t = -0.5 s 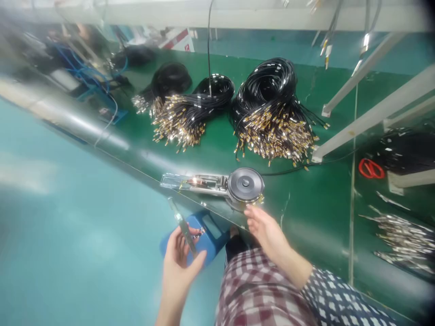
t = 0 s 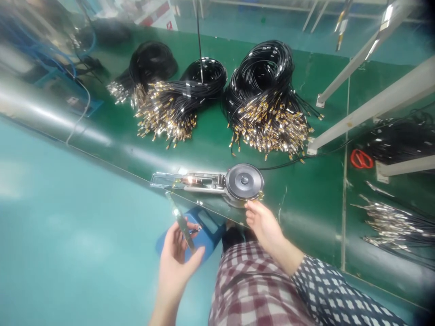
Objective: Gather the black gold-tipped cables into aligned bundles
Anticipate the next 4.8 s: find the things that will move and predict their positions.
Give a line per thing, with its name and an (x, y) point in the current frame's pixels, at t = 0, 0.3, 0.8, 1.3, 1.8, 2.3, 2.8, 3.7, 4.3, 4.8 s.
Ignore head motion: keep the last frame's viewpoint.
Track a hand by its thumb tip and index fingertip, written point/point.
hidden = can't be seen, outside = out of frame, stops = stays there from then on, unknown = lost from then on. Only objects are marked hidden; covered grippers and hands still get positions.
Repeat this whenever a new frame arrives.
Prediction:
black smartphone: (181, 221) (182, 222) (186, 223) (190, 222) (201, 221) (202, 222) (201, 225) (190, 231) (193, 221) (196, 216)
left hand: (202, 241)/(186, 220) (203, 241)/(187, 220) (208, 244)/(190, 221) (211, 244)/(193, 223) (215, 239)/(196, 222) (216, 242)/(198, 225) (216, 244)/(196, 227) (212, 248)/(188, 235) (215, 238)/(192, 226) (216, 232)/(195, 222)
right hand: (247, 201)/(249, 205) (246, 203)/(248, 207) (248, 207)/(247, 207) (246, 202)/(248, 207) (245, 204)/(249, 209) (247, 207)/(250, 211) (247, 205)/(248, 210) (271, 221)/(271, 220) stops

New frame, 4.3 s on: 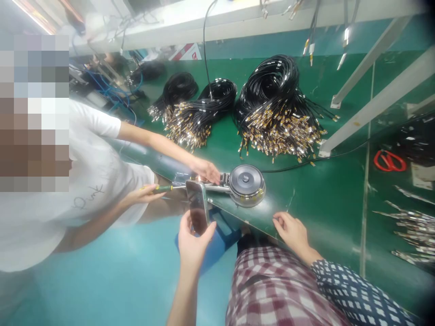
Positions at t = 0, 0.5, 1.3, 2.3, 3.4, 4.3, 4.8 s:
black smartphone: (198, 206) (201, 203) (194, 207) (191, 208) (199, 204) (202, 199) (201, 198)
left hand: (213, 220)/(198, 211) (214, 217)/(200, 208) (209, 218)/(194, 212) (207, 219)/(192, 214) (212, 217)/(198, 211) (214, 212)/(201, 207) (213, 210)/(200, 205)

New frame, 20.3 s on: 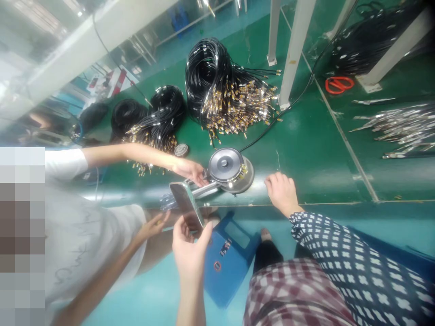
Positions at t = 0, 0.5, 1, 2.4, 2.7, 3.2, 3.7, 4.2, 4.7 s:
black smartphone: (188, 208) (183, 207) (183, 209) (176, 224) (180, 222) (178, 220) (171, 229) stops
left hand: (209, 220)/(192, 214) (205, 216)/(189, 214) (205, 218)/(188, 216) (200, 235)/(180, 228) (202, 233)/(183, 227) (201, 229)/(182, 223) (193, 238)/(175, 232) stops

